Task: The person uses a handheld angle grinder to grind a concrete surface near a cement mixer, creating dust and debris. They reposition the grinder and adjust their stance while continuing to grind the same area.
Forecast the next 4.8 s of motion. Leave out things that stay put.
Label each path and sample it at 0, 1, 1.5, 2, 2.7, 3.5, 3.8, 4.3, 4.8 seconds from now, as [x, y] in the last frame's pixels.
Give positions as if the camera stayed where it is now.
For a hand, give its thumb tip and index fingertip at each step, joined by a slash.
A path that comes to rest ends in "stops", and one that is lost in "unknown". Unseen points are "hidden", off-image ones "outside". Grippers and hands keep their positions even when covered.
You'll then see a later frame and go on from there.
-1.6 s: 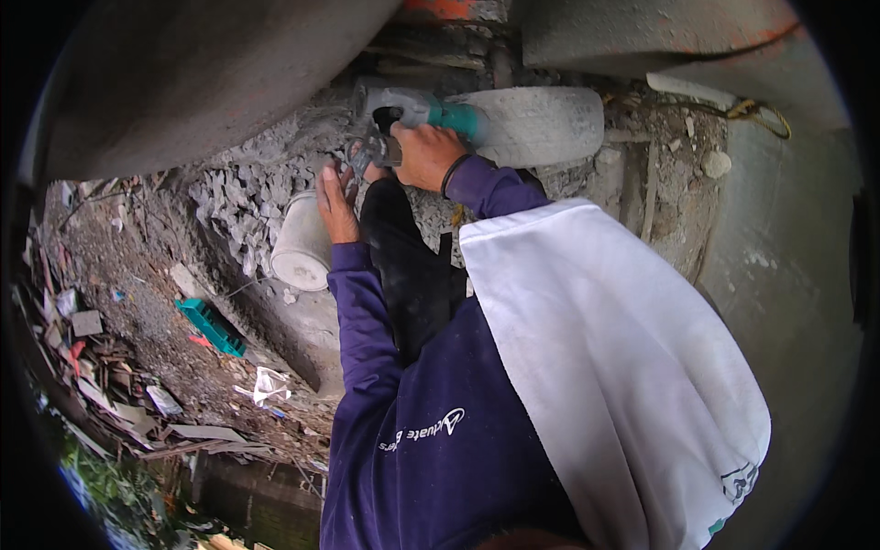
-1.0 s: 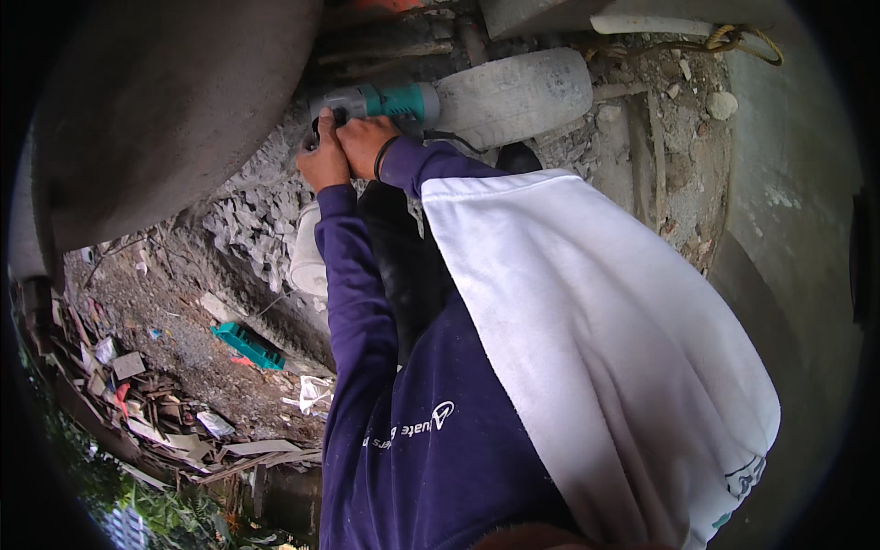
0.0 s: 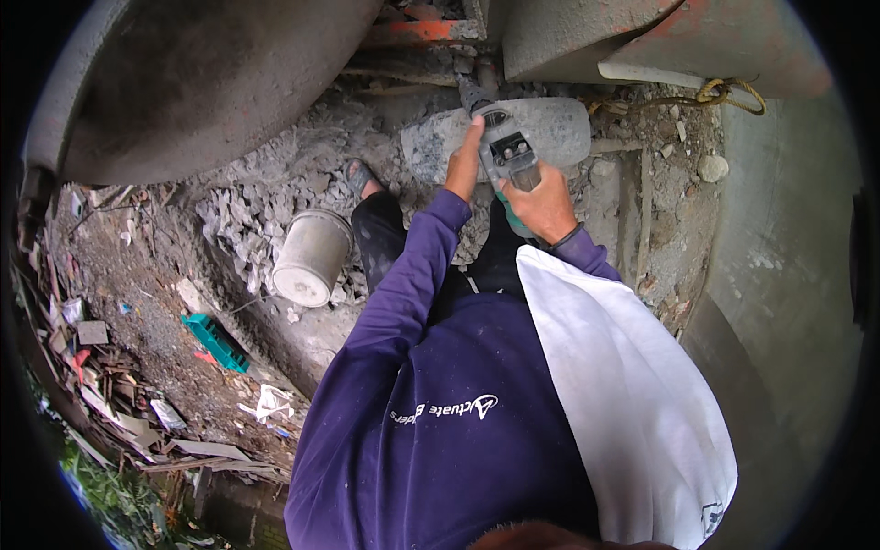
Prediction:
teal and grey power chipping hammer: [503, 143] [469, 120] [472, 107] [461, 126] [457, 147] [447, 102] [427, 127] [425, 134] [428, 146]
left hand: [471, 119]/[480, 130] [416, 158]/[434, 161] [447, 133]/[459, 139] [469, 135]/[460, 150] [433, 170]/[454, 163] [465, 100]/[466, 101] [442, 143]/[448, 136] [409, 155]/[422, 149] [405, 176]/[422, 166]
right hand: [507, 181]/[516, 168] [486, 166]/[493, 143] [491, 148]/[497, 128] [472, 173]/[470, 152] [453, 195]/[453, 181] [458, 131]/[459, 117] [443, 178]/[447, 161] [418, 184]/[422, 171] [439, 202]/[432, 185]

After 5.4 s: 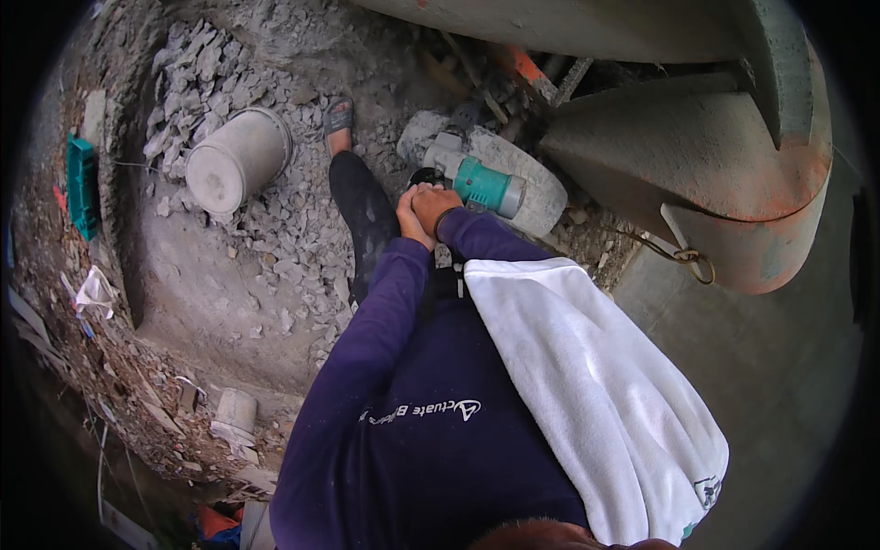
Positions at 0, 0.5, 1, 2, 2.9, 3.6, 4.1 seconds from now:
teal and grey power chipping hammer: [457, 162] [458, 155] [518, 135] [501, 131] [499, 124] [534, 146] [531, 137]
left hand: [413, 186]/[429, 184] [425, 167]/[440, 168] [544, 153]/[534, 149] [505, 153]/[510, 153] [482, 127]/[492, 129] [531, 166]/[535, 161] [517, 156]/[525, 154]
right hand: [422, 207]/[424, 198] [429, 200]/[435, 182] [506, 166]/[511, 151] [486, 176]/[493, 156] [481, 166]/[484, 153] [533, 196]/[532, 175] [535, 183]/[533, 168]

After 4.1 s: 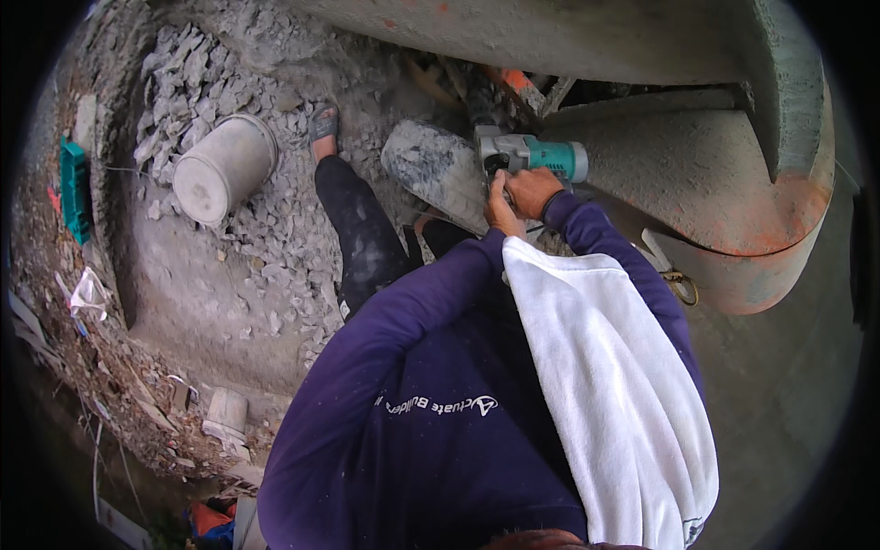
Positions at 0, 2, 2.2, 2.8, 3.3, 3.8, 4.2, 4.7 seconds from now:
teal and grey power chipping hammer: [513, 151] [542, 176] [545, 163] [468, 126] [505, 175] [483, 156] [514, 171] [554, 225]
left hand: [497, 172]/[507, 169] [596, 207]/[576, 206] [601, 204]/[577, 189] [462, 129]/[459, 138] [545, 211]/[536, 206] [497, 172]/[495, 172] [550, 209]/[545, 204] [598, 285]/[583, 265]
right hand: [516, 199]/[514, 184] [545, 218]/[557, 203] [546, 201]/[561, 193] [435, 160]/[446, 151] [501, 225]/[515, 212] [472, 191]/[488, 179] [504, 225]/[523, 200] [548, 273]/[568, 251]

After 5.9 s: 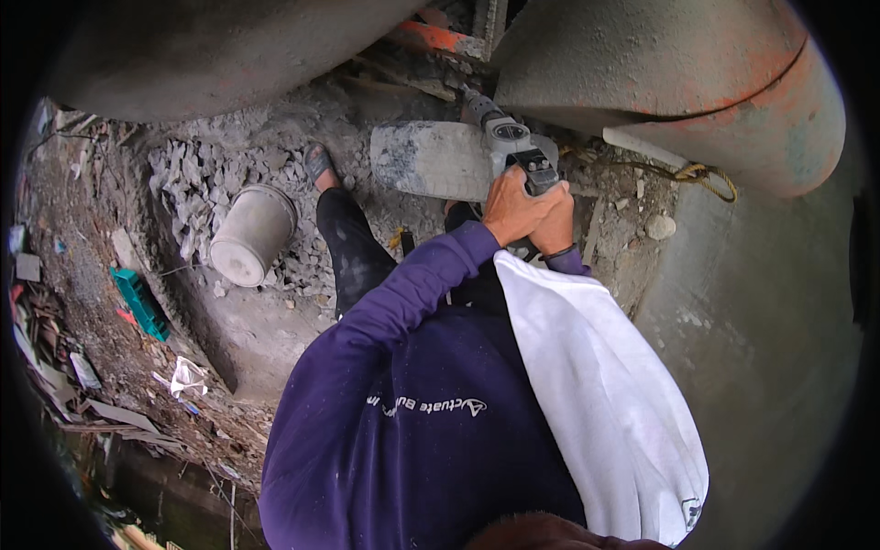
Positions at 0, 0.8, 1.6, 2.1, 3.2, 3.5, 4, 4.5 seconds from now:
teal and grey power chipping hammer: [516, 147] [528, 173] [519, 178] [523, 189] [527, 205] [524, 198] [520, 195] [527, 201]
left hand: [562, 197]/[542, 191] [428, 95]/[407, 88] [398, 149]/[394, 138] [419, 81]/[396, 63] [421, 88]/[435, 74] [437, 83]/[463, 77] [376, 80]/[384, 67] [435, 82]/[456, 67]
right hand: [518, 197]/[529, 192] [536, 221]/[542, 213] [520, 238]/[528, 216] [524, 244]/[531, 235] [515, 272]/[522, 263] [520, 255]/[529, 251] [521, 251]/[527, 243] [519, 255]/[523, 244]

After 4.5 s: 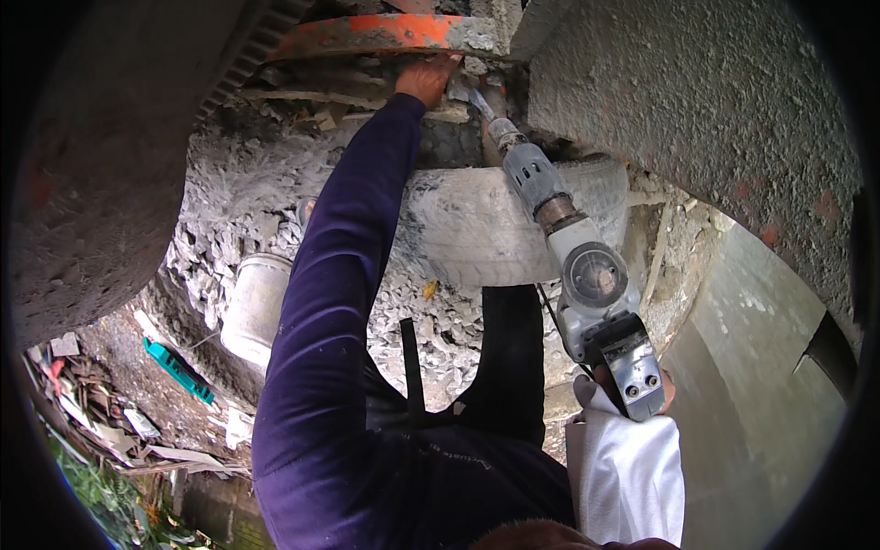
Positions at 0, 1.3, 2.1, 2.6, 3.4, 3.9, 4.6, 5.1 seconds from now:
teal and grey power chipping hammer: [598, 286] [495, 291] [470, 392] [423, 133] [451, 243] [413, 150] [435, 216] [400, 204]
left hand: [432, 80]/[457, 53] [458, 296]/[482, 251] outside/[460, 356] [327, 282]/[340, 261] [440, 266]/[452, 257] [388, 175]/[409, 181] [428, 246]/[440, 245] [376, 215]/[398, 239]
right hand: [587, 380]/[593, 360] [505, 364]/[522, 339] [563, 467]/[596, 430] [408, 195]/[398, 152] [485, 318]/[484, 283] [425, 219]/[424, 185] [452, 289]/[458, 259] [433, 279]/[435, 233]

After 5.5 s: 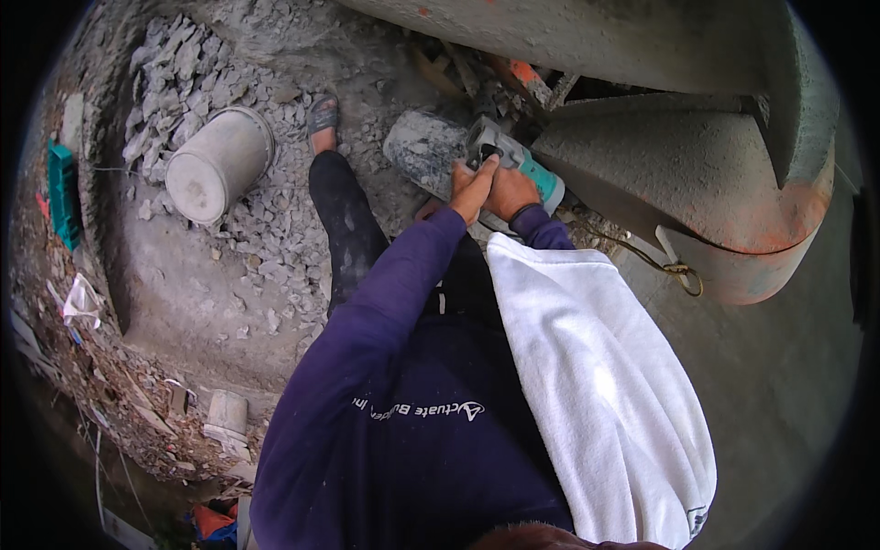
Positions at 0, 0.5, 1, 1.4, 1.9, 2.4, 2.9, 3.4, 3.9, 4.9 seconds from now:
teal and grey power chipping hammer: [505, 148] [507, 140] [446, 130] [468, 149] [467, 148] [493, 154] [468, 158] [525, 128] [516, 107] [529, 263]
left hand: [492, 156]/[482, 160] [528, 156]/[502, 155] [420, 126]/[416, 130] [474, 162]/[450, 153] [463, 165]/[449, 156] [487, 165]/[469, 166] [450, 169]/[439, 170] [521, 134]/[507, 144] [485, 106]/[487, 111] [579, 293]/[543, 252]
right hand: [484, 193]/[493, 185] [494, 184]/[505, 175] [399, 167]/[416, 148] [436, 193]/[452, 176] [433, 192]/[455, 167] [476, 195]/[487, 180] [437, 207]/[449, 180] [518, 175]/[523, 159] [493, 148]/[498, 123] [535, 303]/[531, 276]

